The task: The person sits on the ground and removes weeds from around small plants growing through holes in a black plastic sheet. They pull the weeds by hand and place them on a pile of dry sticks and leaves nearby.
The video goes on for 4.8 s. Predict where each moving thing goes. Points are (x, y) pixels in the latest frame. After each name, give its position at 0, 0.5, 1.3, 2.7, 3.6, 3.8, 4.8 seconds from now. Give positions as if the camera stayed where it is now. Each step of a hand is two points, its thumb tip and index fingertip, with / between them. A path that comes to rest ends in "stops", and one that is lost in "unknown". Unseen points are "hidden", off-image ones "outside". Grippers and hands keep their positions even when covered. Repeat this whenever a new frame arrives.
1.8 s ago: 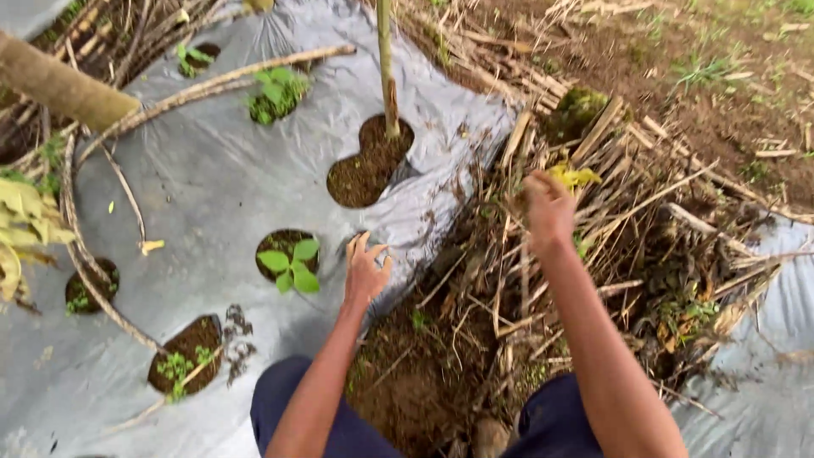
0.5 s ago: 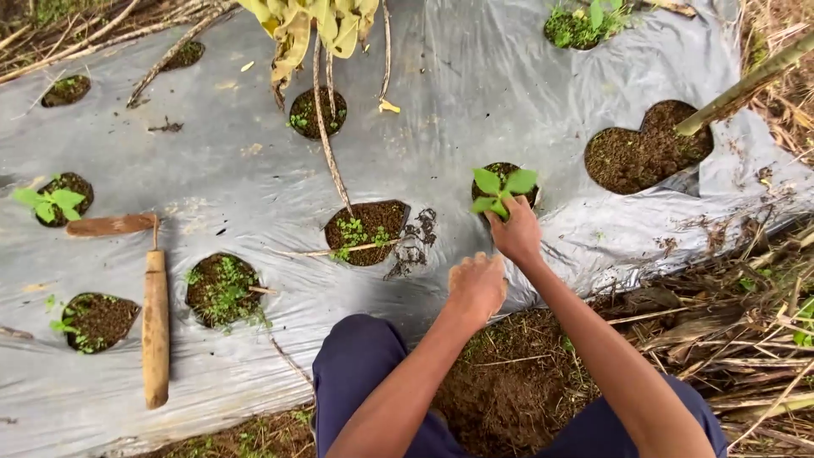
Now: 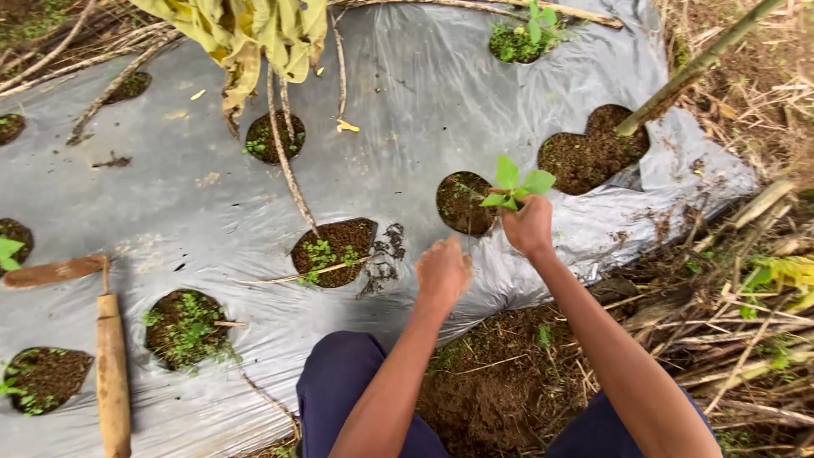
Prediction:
broad-leaved green weed: (514, 188) (521, 219) (655, 270) (640, 263) stops
left hand: (467, 262)/(457, 259) (492, 249)/(496, 214) (605, 312)/(596, 278) (461, 259)/(460, 242) (459, 255)/(461, 246) (464, 258)/(468, 249) (514, 236)/(508, 222)
right hand: (496, 203)/(500, 217) (505, 249)/(500, 239) (637, 296)/(655, 287) (472, 191)/(466, 184) (466, 206)/(464, 199) (496, 243)/(492, 225) (520, 194)/(521, 179)

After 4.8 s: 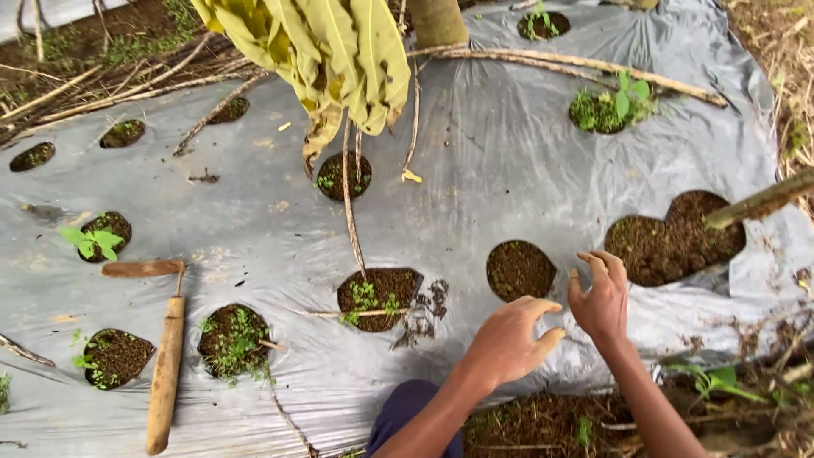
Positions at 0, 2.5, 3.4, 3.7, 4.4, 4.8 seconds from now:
bunch of long dry stalks: (350, 204) (494, 226) (527, 288) (513, 292) (512, 297) (501, 305)
left hand: (561, 328)/(557, 307) (501, 243)/(472, 244) (523, 310)/(526, 317) (530, 326)/(532, 324) (533, 345)/(533, 339) (536, 355)/(528, 345)
right hand: (577, 270)/(581, 253) (548, 355)/(546, 365) (565, 269)/(558, 272) (496, 250)/(498, 250) (519, 262)/(515, 254) (517, 222)/(506, 220)

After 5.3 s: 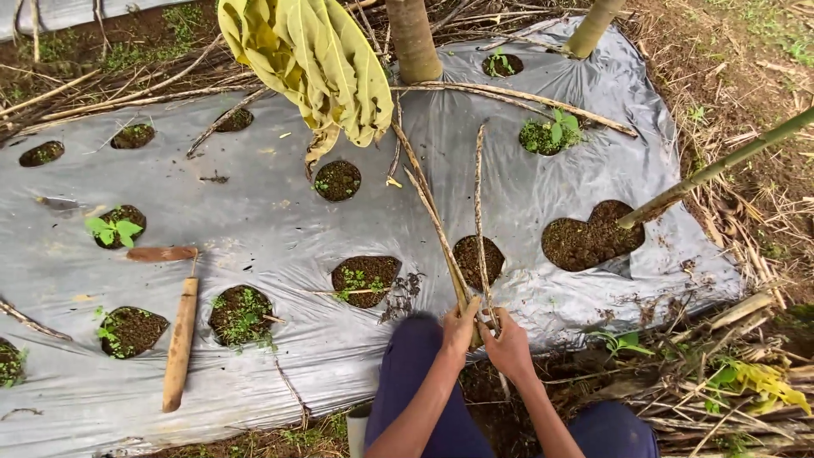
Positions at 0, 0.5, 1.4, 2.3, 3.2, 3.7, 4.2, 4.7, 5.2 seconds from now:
bunch of long dry stalks: (466, 290) (476, 284) (516, 304) (522, 309) (543, 299) (590, 289) (603, 341) (609, 317) (726, 379)
left hand: (477, 298)/(481, 307) (511, 358)/(505, 345) (481, 283)/(485, 261) (512, 315)/(506, 294) (544, 302)/(538, 296) (611, 304)/(603, 281) (683, 326)/(643, 304) (664, 303)/(643, 294) outside/(785, 375)
right hand: (479, 325)/(497, 305) (467, 300)/(484, 299) (573, 377)/(585, 369) (547, 337)/(559, 334) (564, 320)/(573, 326) (614, 303)/(603, 313) (657, 327)/(654, 313) (638, 346)/(660, 315) (674, 407)/(737, 419)

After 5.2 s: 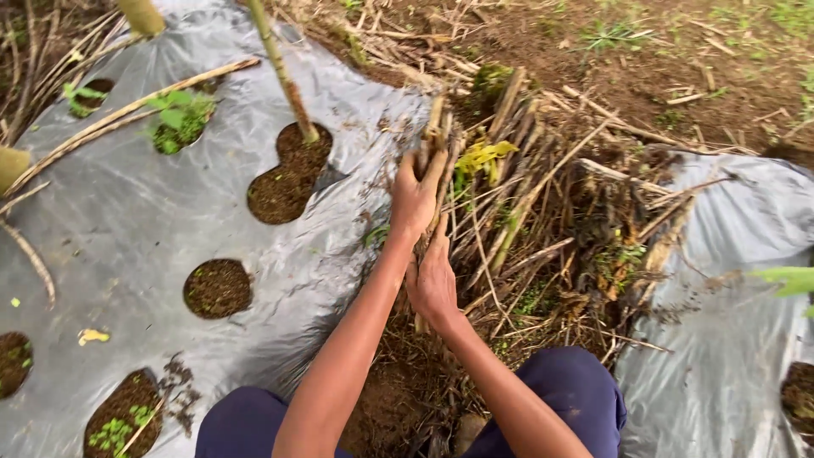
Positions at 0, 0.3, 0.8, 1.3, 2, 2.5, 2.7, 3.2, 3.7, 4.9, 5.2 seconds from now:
bunch of long dry stalks: (435, 191) (493, 179) (507, 164) (505, 175) stops
pair of curved dry stalks: (134, 108) (134, 108) (134, 108) (134, 108) (134, 108) (134, 108) (134, 108) (109, 153) (175, 205) (235, 320) (279, 276)
left hand: (442, 154)/(433, 158) (494, 204)/(474, 200) (491, 217)/(480, 217) (381, 245)/(383, 232) (244, 283)/(246, 271) (127, 159)/(125, 134) (126, 137)/(92, 108) (126, 141)/(121, 147) (173, 192)/(188, 215) (284, 286)/(278, 296) (301, 277)/(293, 282)
right hand: (408, 254)/(444, 217) (454, 239)/(497, 208) (483, 225)/(495, 207) (404, 243)/(403, 220) (267, 249)/(262, 234) (229, 234)/(237, 234) (237, 239)/(247, 239) (245, 238)/(255, 237) (234, 207)/(238, 201) (288, 271)/(263, 250) (299, 272)/(293, 257)

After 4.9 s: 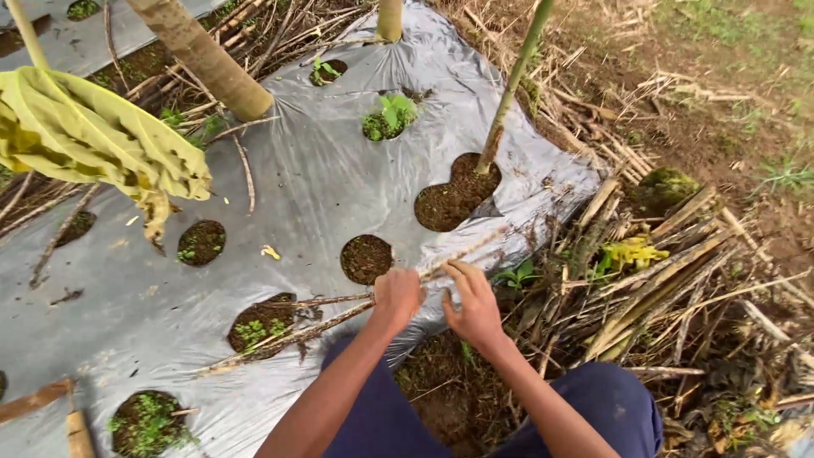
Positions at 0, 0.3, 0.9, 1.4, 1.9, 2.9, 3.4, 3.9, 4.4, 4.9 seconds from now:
pair of curved dry stalks: (375, 302) (431, 287) (471, 261) (442, 281) (449, 295) (540, 253) (571, 233) (561, 240) stops
left hand: (422, 293)/(411, 297) (444, 295)/(436, 295) (467, 264)/(470, 259) (439, 220)/(444, 210) (455, 241)/(459, 234) (519, 277)/(518, 266) (518, 281)/(533, 256) (459, 271)/(469, 259) (388, 204)/(390, 198) (385, 178)/(368, 163)
right hand: (445, 289)/(439, 265) (452, 293)/(450, 278) (476, 269)/(477, 259) (454, 264)/(441, 261) (454, 258)/(445, 255) (530, 265)/(545, 262) (546, 266)/(556, 251) (489, 264)/(487, 253) (436, 286)/(435, 278) (411, 150)/(416, 149)

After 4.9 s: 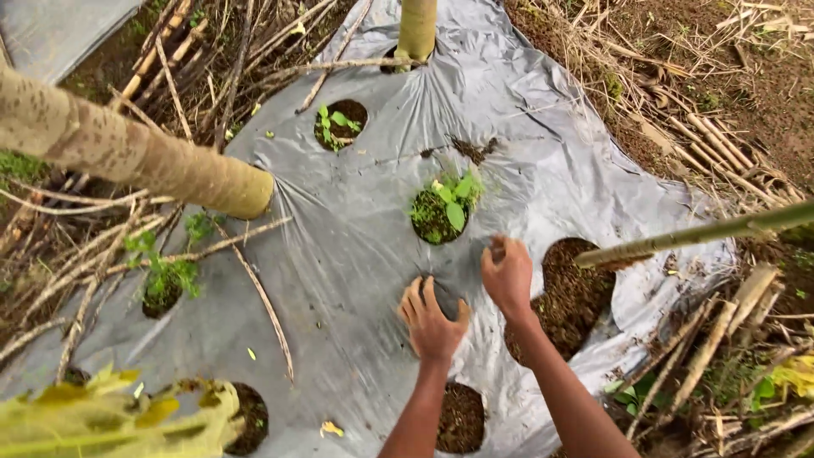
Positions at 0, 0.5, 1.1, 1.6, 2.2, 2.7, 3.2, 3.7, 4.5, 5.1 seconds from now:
clump of leafy green weeds: (445, 204) (435, 212) (445, 217) (428, 230) (467, 215) (456, 240) (507, 198) (609, 329) outside hidden
left hand: (459, 299)/(431, 278) (464, 301)/(434, 278) (465, 300)/(435, 277) (464, 300)/(435, 276) (465, 305)/(436, 277) (466, 306)/(436, 277) (464, 301)/(436, 276) (461, 308)/(441, 286) outside outside
right hand: (486, 250)/(490, 242) (447, 208)/(446, 205) (456, 225)/(447, 209) (453, 226)/(422, 206) (459, 217)/(462, 212) (453, 234)/(451, 228) (491, 204)/(508, 197) (585, 323)/(597, 304) outside outside

